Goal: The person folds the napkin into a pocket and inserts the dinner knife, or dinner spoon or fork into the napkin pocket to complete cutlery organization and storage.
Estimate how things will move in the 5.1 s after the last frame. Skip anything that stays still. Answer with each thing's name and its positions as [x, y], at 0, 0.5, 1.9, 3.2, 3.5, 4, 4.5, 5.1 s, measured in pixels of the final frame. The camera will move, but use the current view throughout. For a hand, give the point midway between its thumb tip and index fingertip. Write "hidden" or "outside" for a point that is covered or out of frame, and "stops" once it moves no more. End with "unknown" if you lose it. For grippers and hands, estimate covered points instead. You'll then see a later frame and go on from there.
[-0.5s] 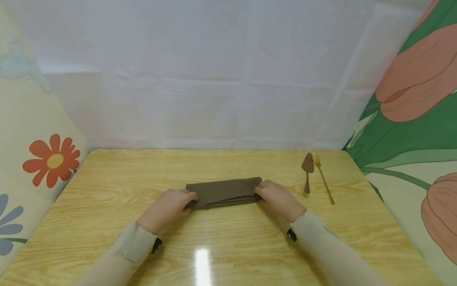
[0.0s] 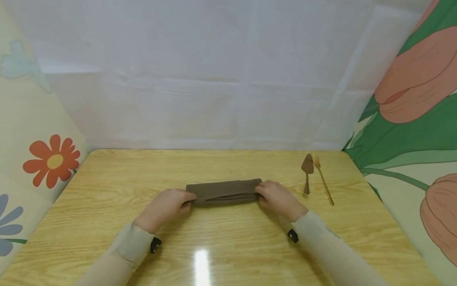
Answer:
left hand: [178, 200] [180, 183] [180, 189] [181, 187] [187, 184] [186, 190] [191, 198] [197, 205]
right hand: [243, 195] [245, 183] [243, 177] [245, 184] [233, 201] [227, 204] [227, 191] [226, 185]

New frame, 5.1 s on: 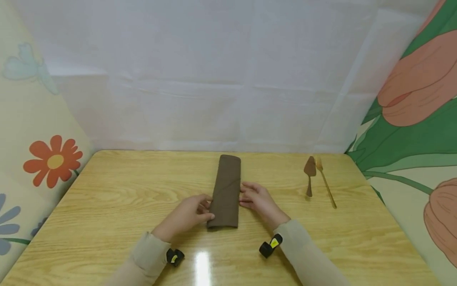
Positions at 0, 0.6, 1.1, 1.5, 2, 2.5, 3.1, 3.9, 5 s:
copper cake server knife: [310, 175] [310, 175] [310, 175] [310, 175] [307, 173] [298, 174] [279, 167] [250, 151] [222, 158]
right hand: [229, 186] [233, 183] [272, 166] [295, 168] [293, 178] [287, 176] [269, 170] [237, 154] [211, 164]

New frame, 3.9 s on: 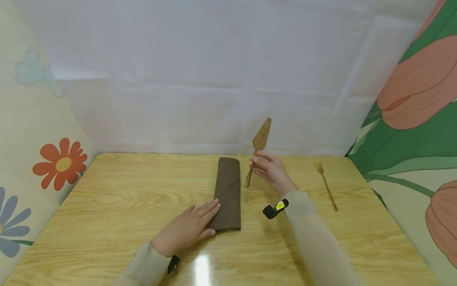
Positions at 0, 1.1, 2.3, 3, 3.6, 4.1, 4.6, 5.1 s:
copper cake server knife: [256, 149] [228, 158] [226, 171] [223, 181] [222, 185] [219, 187] stops
right hand: [239, 156] [212, 167] [214, 170] [214, 175] [214, 180] [211, 181] [210, 179] [227, 174]

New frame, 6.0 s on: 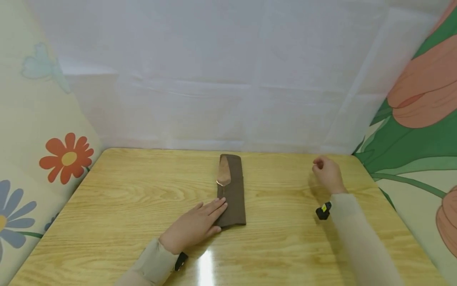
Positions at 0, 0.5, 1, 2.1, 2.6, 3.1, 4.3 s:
gold fork: [332, 179] [330, 174] [332, 178] [323, 183] [313, 186] [299, 179] [274, 168]
right hand: [298, 164] [312, 168] [317, 178] [306, 183] [294, 179] [279, 173] [258, 160]

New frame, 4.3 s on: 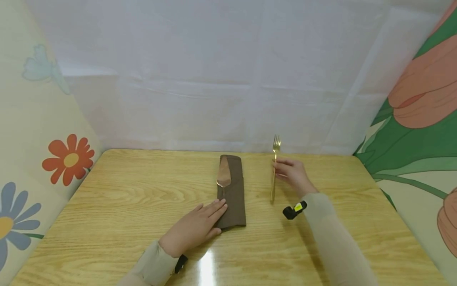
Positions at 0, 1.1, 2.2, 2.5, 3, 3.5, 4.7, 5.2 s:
gold fork: [274, 169] [249, 151] [237, 169] [236, 173] [238, 172] [238, 173] [234, 184] [232, 185]
right hand: [258, 161] [234, 147] [223, 164] [221, 168] [229, 155] [227, 156] [221, 175] [221, 173]

